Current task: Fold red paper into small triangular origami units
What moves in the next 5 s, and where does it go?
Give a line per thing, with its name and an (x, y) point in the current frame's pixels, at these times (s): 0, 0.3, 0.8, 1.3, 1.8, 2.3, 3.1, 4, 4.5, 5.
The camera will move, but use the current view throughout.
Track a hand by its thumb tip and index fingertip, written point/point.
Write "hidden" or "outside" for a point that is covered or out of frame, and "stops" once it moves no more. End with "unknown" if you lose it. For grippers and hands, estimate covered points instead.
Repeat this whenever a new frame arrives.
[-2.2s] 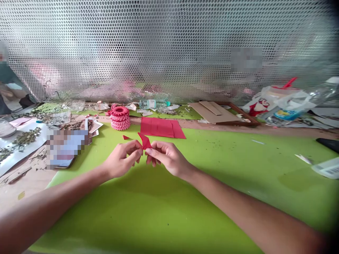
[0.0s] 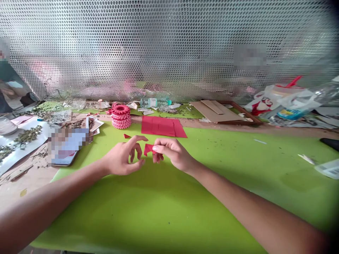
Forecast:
folded red origami paper: (149, 149) (148, 157) (143, 146) (144, 147) (142, 147) (142, 149) (145, 152) (143, 146) (144, 146) (147, 150)
left hand: (145, 162)/(147, 143) (146, 159)/(144, 161) (142, 146)/(138, 157) (143, 148)/(141, 156) (143, 149)/(140, 157) (144, 151)/(145, 158) (145, 152)/(142, 162) (144, 147)/(143, 152) (148, 147)/(142, 154) (143, 145)/(149, 148)
right hand: (151, 149)/(153, 157) (148, 156)/(150, 164) (151, 145)/(147, 152) (149, 148)/(148, 154) (149, 147)/(148, 153) (147, 149)/(146, 154) (149, 150)/(150, 158) (146, 152)/(145, 158) (144, 153)/(146, 160) (149, 149)/(150, 156)

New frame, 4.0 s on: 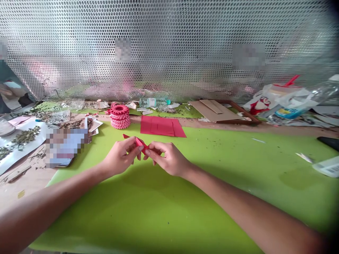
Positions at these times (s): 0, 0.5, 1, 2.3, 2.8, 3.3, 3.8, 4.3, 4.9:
folded red origami paper: (142, 145) (143, 146) (146, 150) (145, 149) (145, 148) (145, 149) (144, 149) (144, 150) (146, 154)
left hand: (143, 147)/(142, 152) (147, 147)/(141, 154) (141, 145)/(148, 148) (144, 147)/(143, 154) (147, 149)/(141, 156) (148, 152)/(143, 156) (148, 152)/(141, 157) (148, 155)/(144, 160) (148, 159)/(147, 163)

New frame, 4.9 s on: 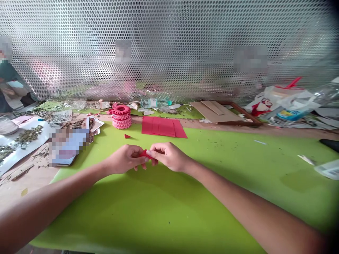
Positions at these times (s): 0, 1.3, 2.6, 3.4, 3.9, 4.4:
folded red origami paper: (147, 155) (151, 150) (150, 148) (149, 150) (150, 151) (151, 153)
left hand: (150, 159)/(149, 164) (147, 158)/(149, 153) (144, 151)/(145, 151) (148, 152)/(146, 147) (148, 154)/(146, 153) (148, 154)/(143, 160)
right hand: (145, 153)/(151, 161) (150, 147)/(155, 158) (149, 146)/(149, 151) (148, 151)/(151, 155) (149, 153)/(152, 158) (149, 155)/(151, 162)

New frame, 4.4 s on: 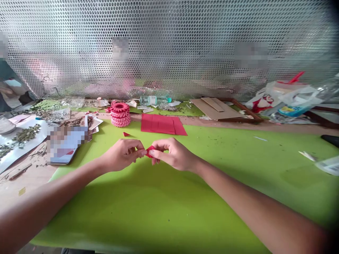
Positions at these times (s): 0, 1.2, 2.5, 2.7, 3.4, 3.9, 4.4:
folded red origami paper: (150, 151) (150, 149) (149, 147) (150, 148) (148, 147) (145, 146) (146, 142)
left hand: (147, 152)/(142, 158) (141, 150)/(144, 149) (142, 148)/(143, 154) (144, 150)/(144, 155) (144, 147)/(141, 157) (146, 145)/(140, 155) (147, 141)/(141, 153)
right hand: (148, 153)/(150, 160) (146, 148)/(151, 156) (147, 149)/(148, 157) (147, 149)/(148, 157) (148, 146)/(148, 157) (147, 147)/(150, 144) (149, 148)/(147, 147)

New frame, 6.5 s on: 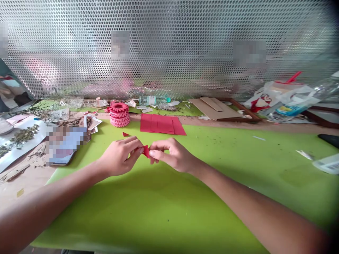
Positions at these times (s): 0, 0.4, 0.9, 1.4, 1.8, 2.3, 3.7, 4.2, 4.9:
left hand: (140, 149)/(141, 153) (142, 152)/(148, 141) (142, 154)/(148, 155) (146, 155)/(147, 153) (146, 151)/(149, 141) (145, 145)/(145, 138) (143, 147)/(145, 140) stops
right hand: (148, 154)/(151, 163) (147, 152)/(149, 157) (148, 157)/(150, 159) (147, 159)/(151, 161) (146, 157)/(148, 160) (147, 151)/(148, 156) (145, 148)/(147, 156) (145, 151)/(149, 157) (147, 150)/(150, 156)

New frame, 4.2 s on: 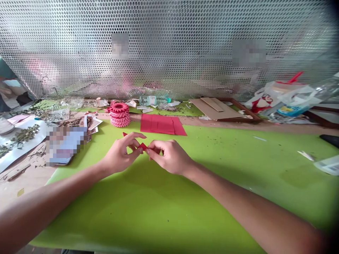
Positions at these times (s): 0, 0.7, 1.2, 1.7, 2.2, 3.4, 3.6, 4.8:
folded red origami paper: (143, 147) (143, 146) (145, 148) (144, 151) (144, 149) (151, 157) (147, 150) (129, 136)
left hand: (140, 150)/(145, 140) (141, 149)/(144, 139) (143, 148)/(145, 145) (140, 148)/(141, 153) (140, 151)/(138, 158) (149, 157)/(148, 164) (147, 154)/(144, 162) (122, 126)/(123, 130)
right hand: (146, 151)/(149, 157) (147, 150)/(150, 156) (150, 152)/(151, 157) (150, 155)/(153, 160) (145, 156)/(146, 158) (148, 152)/(152, 160) (146, 152)/(148, 159) (164, 130)/(166, 121)

